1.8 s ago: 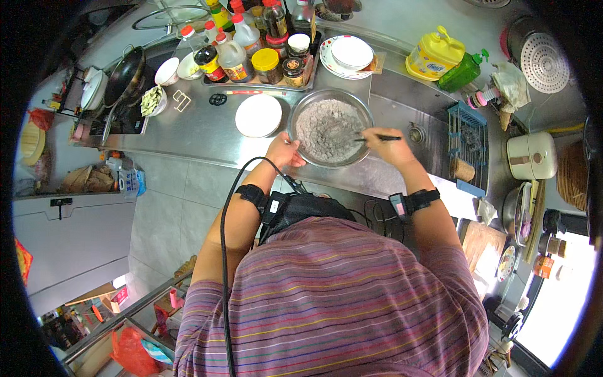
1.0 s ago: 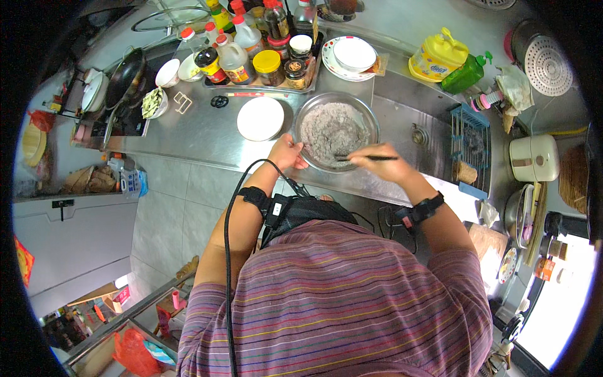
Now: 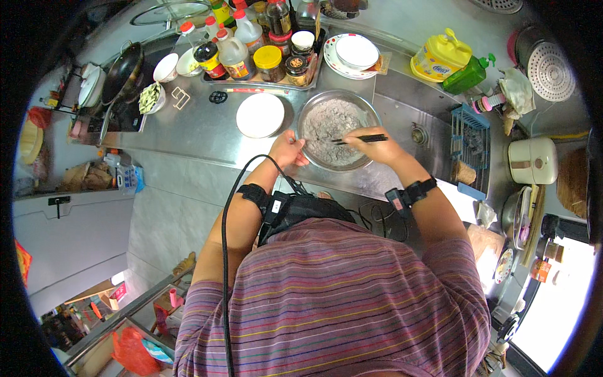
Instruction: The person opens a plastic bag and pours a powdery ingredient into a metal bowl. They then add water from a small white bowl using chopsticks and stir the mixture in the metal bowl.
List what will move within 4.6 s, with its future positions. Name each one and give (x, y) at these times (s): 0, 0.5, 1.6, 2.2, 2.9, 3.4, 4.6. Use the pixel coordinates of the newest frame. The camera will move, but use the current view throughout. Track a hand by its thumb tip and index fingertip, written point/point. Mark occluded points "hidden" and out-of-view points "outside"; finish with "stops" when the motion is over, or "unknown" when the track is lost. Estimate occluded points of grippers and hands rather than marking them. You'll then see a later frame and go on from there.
black chopsticks: (360, 139) (369, 129) (375, 150) (338, 147) (350, 130) (356, 124) (357, 136)
right hand: (347, 142)/(346, 140) (357, 129)/(355, 125) (360, 149)/(360, 150) (327, 148)/(323, 143) (342, 126)/(343, 127) (344, 123)/(344, 125) (351, 130)/(351, 132)

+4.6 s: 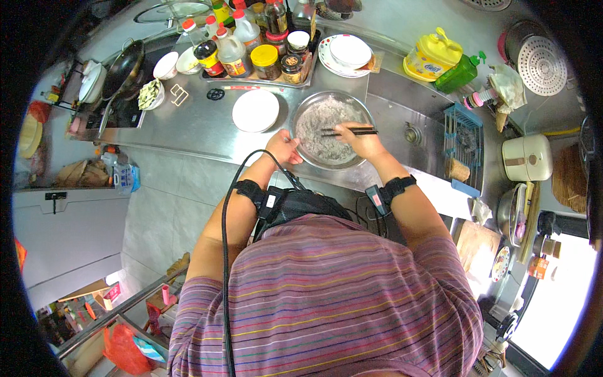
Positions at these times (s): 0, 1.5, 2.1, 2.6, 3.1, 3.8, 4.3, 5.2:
black chopsticks: (350, 131) (385, 100) (315, 109) (340, 143) (364, 131) (369, 137) stops
small white bowl: (255, 111) (255, 111) (255, 111) (255, 111) (255, 111) (260, 106) (303, 110) (276, 101)
left hand: (298, 139)/(293, 141) (300, 138)/(293, 140) (303, 136)/(297, 135) (301, 135)/(294, 136) (264, 124)/(267, 144) (251, 123)/(254, 120) (288, 116)/(275, 106) (262, 116)/(264, 111)
right hand: (344, 125)/(344, 127) (373, 91)/(375, 100) (304, 111)/(313, 114) (327, 141)/(324, 137) (350, 126)/(349, 128) (362, 127)/(358, 131) stops

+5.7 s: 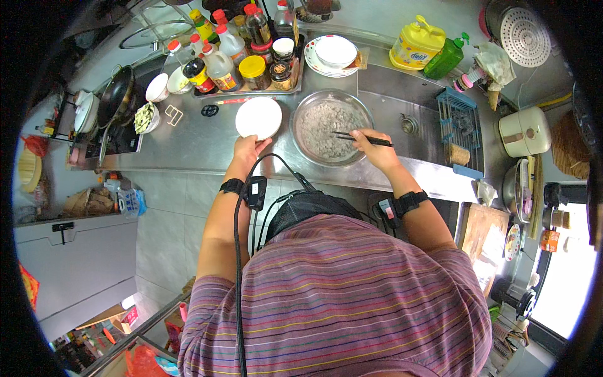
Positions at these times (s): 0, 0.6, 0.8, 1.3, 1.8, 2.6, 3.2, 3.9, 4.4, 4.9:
black chopsticks: (363, 139) (345, 151) (341, 126) (352, 137) (345, 145) (346, 144) (377, 126) (344, 123) (332, 135) (343, 135)
left hand: (256, 135)/(257, 132) (300, 143)/(296, 148) (299, 145)/(297, 147) (304, 144)/(298, 145) stops
right hand: (355, 133)/(354, 136) (337, 155)/(334, 151) (333, 127)/(331, 124) (344, 134)/(344, 132) (334, 145)/(334, 141) (334, 148)/(331, 144) (365, 127)/(364, 121) (336, 124)/(334, 121) (327, 134)/(324, 130) (336, 137)/(334, 134)

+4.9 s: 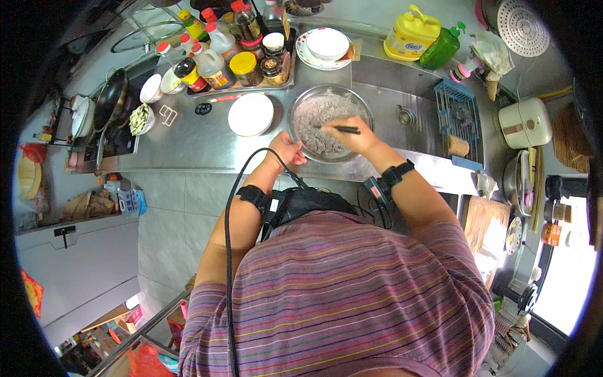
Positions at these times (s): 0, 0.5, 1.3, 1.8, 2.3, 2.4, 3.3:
black chopsticks: (336, 128) (347, 135) (348, 127) (355, 122) (372, 130) (353, 137) (365, 128)
right hand: (329, 130)/(328, 127) (341, 133)/(339, 132) (335, 124)/(334, 124) (341, 124)/(340, 124) (357, 129)/(357, 131) (340, 133)/(339, 136) (348, 127)/(348, 125)

